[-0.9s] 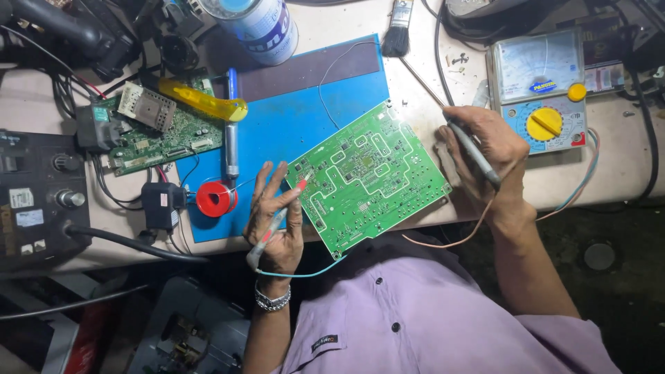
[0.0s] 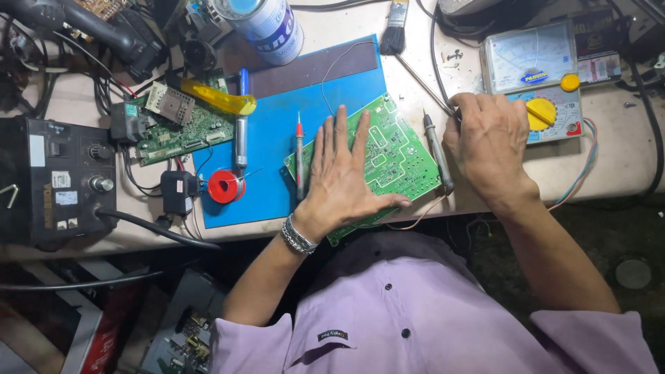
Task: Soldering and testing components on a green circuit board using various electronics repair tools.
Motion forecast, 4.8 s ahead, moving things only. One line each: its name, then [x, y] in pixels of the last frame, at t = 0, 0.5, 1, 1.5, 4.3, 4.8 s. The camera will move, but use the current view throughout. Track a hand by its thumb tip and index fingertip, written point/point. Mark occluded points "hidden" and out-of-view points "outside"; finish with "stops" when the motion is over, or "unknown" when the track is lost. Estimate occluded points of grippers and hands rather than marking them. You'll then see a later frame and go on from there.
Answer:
green circuit board with white outlines: [366, 168] [351, 145] [303, 148] [345, 179] [334, 176] [332, 177]
black-tipped multimeter probe: [436, 153] [409, 110] [390, 156] [374, 195] stops
long green-handled screwdriver: [449, 110] [453, 111] [457, 109] [450, 107] [467, 141] [500, 151]
left hand: [266, 126]/[272, 137] [226, 107]/[237, 125] [200, 105]/[211, 121] [243, 136]/[250, 149] [288, 133]/[284, 136] [277, 132]/[275, 139]
right hand: [564, 110]/[559, 121] [564, 123]/[563, 134] [570, 133]/[572, 144] [555, 102]/[551, 113] [491, 115]/[471, 123] [528, 110]/[513, 121]

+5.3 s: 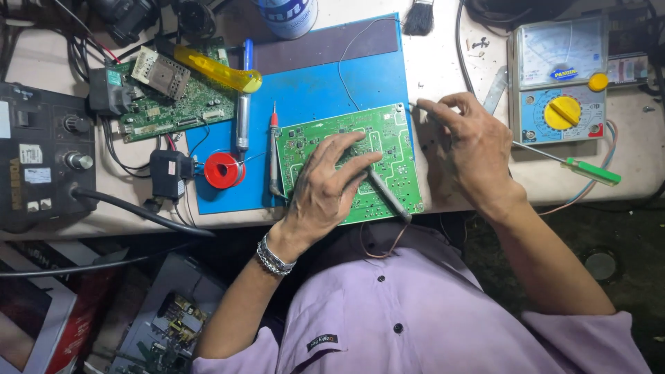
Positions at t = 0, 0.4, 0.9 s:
black-tipped multimeter probe: [384, 191] [386, 185] [470, 166]
long green-handled screwdriver: [517, 144] [482, 140] [482, 140]
left hand: [255, 151]/[262, 162] [206, 167]/[209, 180] [176, 175]/[179, 187]
right hand: [545, 107]/[539, 119] [515, 143]/[508, 158] [564, 162]/[557, 174]

